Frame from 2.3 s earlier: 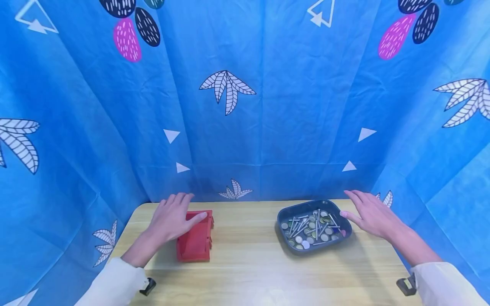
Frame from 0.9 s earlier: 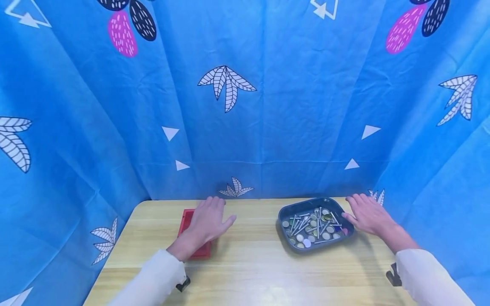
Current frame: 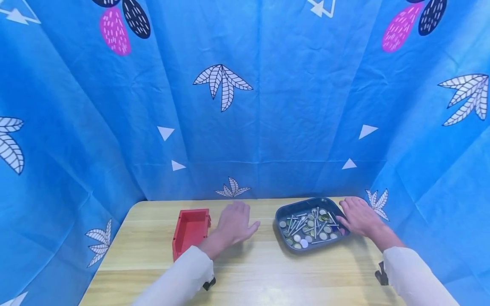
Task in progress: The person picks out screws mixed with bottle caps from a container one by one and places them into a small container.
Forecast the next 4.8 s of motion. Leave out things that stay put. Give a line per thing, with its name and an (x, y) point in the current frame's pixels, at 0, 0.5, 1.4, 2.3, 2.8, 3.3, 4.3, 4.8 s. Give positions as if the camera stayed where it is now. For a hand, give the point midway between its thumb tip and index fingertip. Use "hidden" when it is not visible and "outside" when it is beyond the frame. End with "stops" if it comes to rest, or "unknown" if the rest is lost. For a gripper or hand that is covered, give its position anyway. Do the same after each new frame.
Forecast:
dark gray tray of screws and bottle caps: (312, 225) (312, 225) (312, 225) (310, 224) (311, 224) (309, 225) (298, 228) (289, 228)
left hand: (249, 220) (264, 225) (278, 232) (279, 235) (279, 236) (276, 236) (259, 236) (251, 233)
right hand: (337, 211) (337, 213) (336, 214) (337, 216) (338, 216) (337, 217) (327, 223) (320, 224)

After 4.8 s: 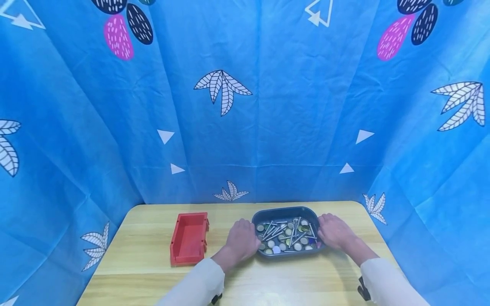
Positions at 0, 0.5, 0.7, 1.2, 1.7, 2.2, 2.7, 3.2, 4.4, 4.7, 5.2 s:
dark gray tray of screws and bottle caps: (287, 232) (280, 231) (277, 231) (272, 231) (267, 231) stops
left hand: (249, 236) (241, 236) (239, 235) (233, 235) (229, 234) (226, 232) (227, 230) (236, 224) (246, 225) stops
right hand: (318, 228) (310, 228) (308, 228) (304, 229) (300, 229) stops

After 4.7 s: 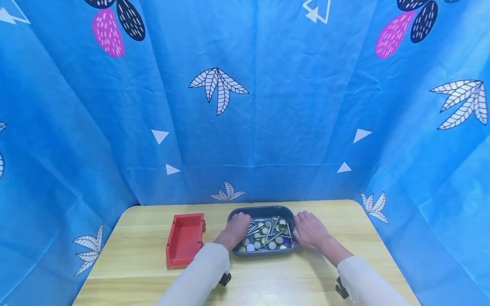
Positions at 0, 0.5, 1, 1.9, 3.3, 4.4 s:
long silver screw: hidden hidden hidden hidden (218, 226) (191, 222)
left hand: (244, 226) (243, 226) (242, 228) (239, 226) (210, 228) (181, 224)

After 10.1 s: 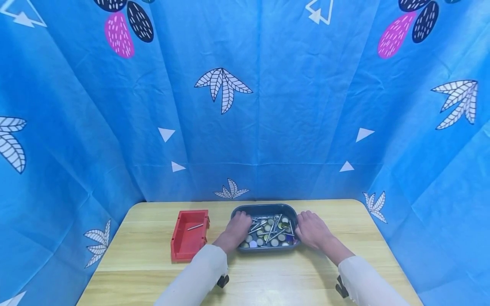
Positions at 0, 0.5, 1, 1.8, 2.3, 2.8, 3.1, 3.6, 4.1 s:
long silver screw: hidden (256, 219) (255, 218) (239, 216) (221, 214) (207, 213) (197, 216) (198, 220) (200, 226)
left hand: (243, 226) (244, 220) (243, 220) (229, 217) (211, 217) (194, 218) (186, 220) (186, 223) (191, 229)

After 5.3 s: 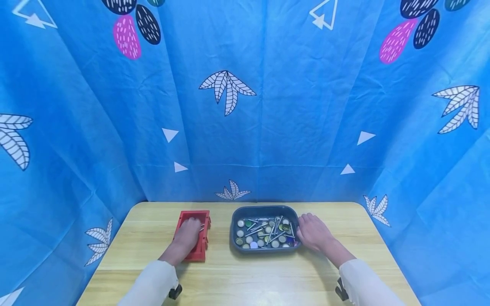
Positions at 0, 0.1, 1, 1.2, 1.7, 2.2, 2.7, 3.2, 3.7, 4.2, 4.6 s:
left hand: (196, 230) (195, 228) (210, 211) (219, 211) (236, 219) (247, 227) (249, 233) (249, 233) (250, 235) (248, 234) (246, 228)

